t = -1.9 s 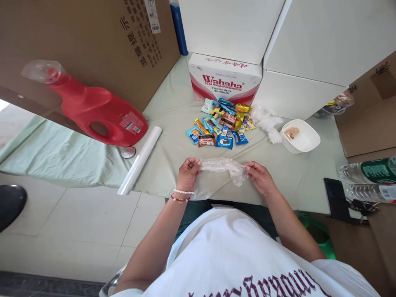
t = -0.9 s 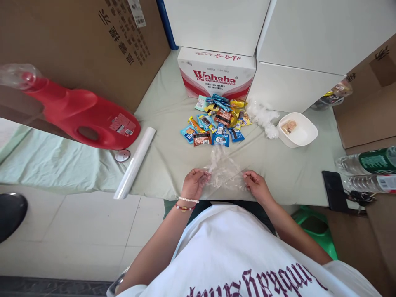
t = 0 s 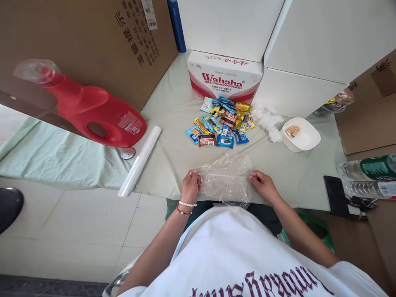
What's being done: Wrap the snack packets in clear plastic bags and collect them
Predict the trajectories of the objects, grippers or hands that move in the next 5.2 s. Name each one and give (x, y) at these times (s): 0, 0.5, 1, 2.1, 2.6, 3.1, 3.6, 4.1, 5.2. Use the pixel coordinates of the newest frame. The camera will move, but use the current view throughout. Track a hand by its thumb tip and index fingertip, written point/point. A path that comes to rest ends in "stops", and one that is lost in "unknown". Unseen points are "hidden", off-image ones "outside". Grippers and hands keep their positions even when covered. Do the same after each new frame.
clear plastic wrap sheet: (225, 177) (226, 177) (226, 174) (229, 178) (232, 176) (234, 175) (235, 174) (236, 175) (231, 182)
brown snack packet: (207, 140) (207, 140) (207, 140) (204, 141) (224, 139) (252, 133) (273, 174) (270, 164) (232, 158)
blue cookie packet: (225, 141) (225, 141) (225, 141) (225, 141) (225, 141) (246, 135) (271, 161) (265, 161) (229, 155)
left hand: (198, 169)/(199, 175) (208, 169)/(200, 165) (200, 147)/(198, 146) (212, 172)/(206, 159) (213, 172)/(207, 158) (212, 172)/(207, 158) (212, 172)/(207, 157) (213, 172)/(207, 158) (214, 179)/(218, 168)
right hand: (249, 175)/(250, 178) (247, 168)/(248, 171) (253, 169)/(252, 171) (206, 144)/(204, 135) (225, 144)/(224, 135) (251, 139)/(254, 131) (271, 176)/(273, 165) (269, 167)/(270, 157) (231, 163)/(230, 152)

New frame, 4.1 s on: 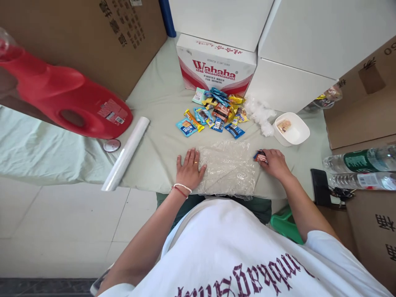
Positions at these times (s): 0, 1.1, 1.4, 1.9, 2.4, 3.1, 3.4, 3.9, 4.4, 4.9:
clear plastic wrap sheet: (228, 169) (224, 175) (222, 172) (224, 172) (221, 171) (221, 171) (221, 171) (221, 171) (222, 167) (217, 157)
brown snack packet: (262, 158) (224, 152) (227, 154) (227, 153) (231, 157) (220, 161) (222, 160) (221, 163) stops
blue cookie packet: (257, 155) (221, 148) (223, 152) (223, 151) (225, 153) (218, 157) (220, 156) (227, 161) stops
left hand: (204, 165)/(199, 151) (206, 173)/(210, 161) (203, 165)/(203, 154) (204, 167)/(212, 159) (208, 172)/(206, 154) (208, 172)/(207, 154) unknown
right hand: (261, 161)/(262, 152) (223, 157)/(223, 145) (227, 158)/(225, 145) (228, 157)/(226, 145) (231, 160)/(226, 149) (221, 164)/(221, 154) (223, 164)/(220, 153) (235, 171)/(231, 161) (248, 183)/(243, 183) (233, 153)/(231, 148)

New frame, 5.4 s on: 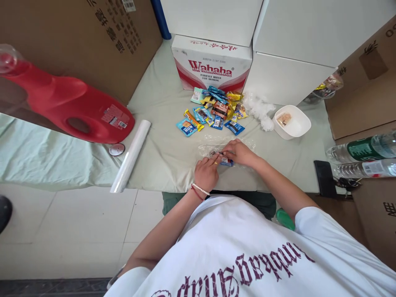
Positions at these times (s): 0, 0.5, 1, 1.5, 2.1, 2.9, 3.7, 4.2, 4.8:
clear plastic wrap sheet: (222, 155) (223, 156) (218, 157) (219, 159) (219, 159) (221, 158) (232, 161) (224, 159) hidden
blue cookie packet: (228, 162) (228, 160) (221, 156) (221, 156) (221, 156) (221, 155) (233, 160) hidden hidden
left hand: (214, 168)/(222, 156) (215, 167)/(223, 157) (198, 151)/(199, 150) (208, 152)/(209, 143) (205, 154)/(210, 152) (213, 157)/(212, 158) (229, 172)/(227, 157) (227, 173)/(229, 160) (224, 183)/(228, 178)
right hand: (224, 151)/(220, 149) (222, 150)/(218, 150) (226, 163)/(214, 161) (226, 164)/(214, 161) (225, 164)/(214, 162) (224, 165)/(214, 164) (243, 167)/(244, 164) (223, 151)/(221, 152) (227, 152)/(225, 150)

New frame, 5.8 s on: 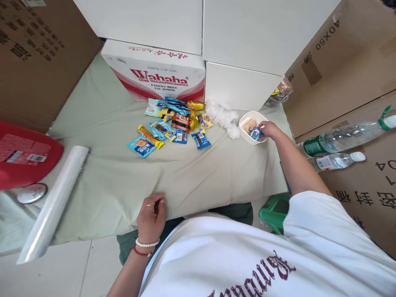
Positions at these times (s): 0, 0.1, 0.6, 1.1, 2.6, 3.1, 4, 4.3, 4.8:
clear plastic wrap sheet: (233, 131) (233, 131) (232, 129) (198, 180) (190, 195) (200, 194) (182, 187) (181, 187) (189, 178)
left hand: (162, 200)/(164, 197) (163, 201)/(164, 198) (162, 204)/(165, 201) (205, 184)/(197, 176) (184, 191)/(181, 189) (184, 188)/(182, 191) (153, 194)/(151, 191) (166, 203)/(175, 188) (173, 186)/(175, 177)
right hand: (259, 130)/(258, 129) (258, 132)/(256, 131) (232, 137)/(232, 137) (207, 184)/(207, 182) (204, 187)/(197, 186) (190, 192)/(184, 189) (212, 179)/(209, 181) (190, 176)/(184, 174) (209, 168)/(208, 172)

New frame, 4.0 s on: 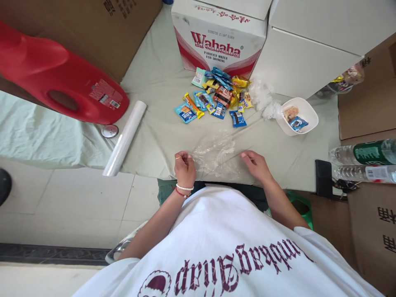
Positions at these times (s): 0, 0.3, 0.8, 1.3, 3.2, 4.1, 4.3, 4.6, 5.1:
clear plastic wrap sheet: (215, 156) (213, 156) (220, 151) (230, 157) (231, 160) (232, 154) (233, 155) (235, 156) (229, 159)
blue snack packet: (238, 119) (238, 119) (238, 119) (238, 119) (219, 145) stops
blue snack packet: (220, 111) (220, 111) (220, 111) (220, 111) (220, 111) (271, 144) (272, 144) (271, 133) (216, 146)
left hand: (190, 156)/(187, 153) (198, 166)/(208, 156) (206, 154)/(208, 147) (207, 153)/(209, 143) (216, 157)/(212, 141) stops
right hand: (242, 157)/(237, 158) (221, 149)/(215, 147) (240, 147)/(237, 150) (261, 149)/(260, 142) (224, 149)/(220, 139) (273, 143)/(280, 145) (271, 143)/(277, 143) (264, 137)/(269, 130) (220, 153)/(215, 141)

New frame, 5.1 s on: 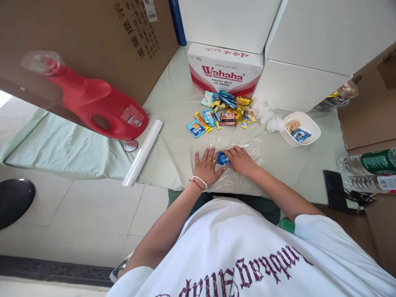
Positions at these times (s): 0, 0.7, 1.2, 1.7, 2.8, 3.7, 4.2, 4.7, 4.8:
clear plastic wrap sheet: (238, 169) (238, 169) (238, 169) (238, 169) (231, 154) (233, 155) (232, 157) (223, 156) (223, 157)
blue snack packet: (223, 160) (230, 161) (231, 161) (230, 161) (234, 161) (234, 160) (233, 163) (226, 158) (227, 158)
blue snack packet: (223, 157) (231, 158) (231, 158) (230, 158) (235, 158) (235, 157) (232, 161) (227, 154) (227, 155)
left hand: (224, 168)/(220, 153) (224, 167)/(220, 152) (224, 167)/(220, 151) (220, 165)/(218, 150) (211, 144)/(210, 153) (231, 163)/(236, 157) (229, 164)/(233, 161) unknown
right hand: (227, 164)/(223, 153) (235, 164)/(231, 153) (234, 164)/(229, 152) (233, 165)/(230, 150) (249, 145)/(248, 142) (237, 143)/(238, 138) (233, 155)/(226, 152) (233, 163)/(223, 160) (233, 163)/(223, 160)

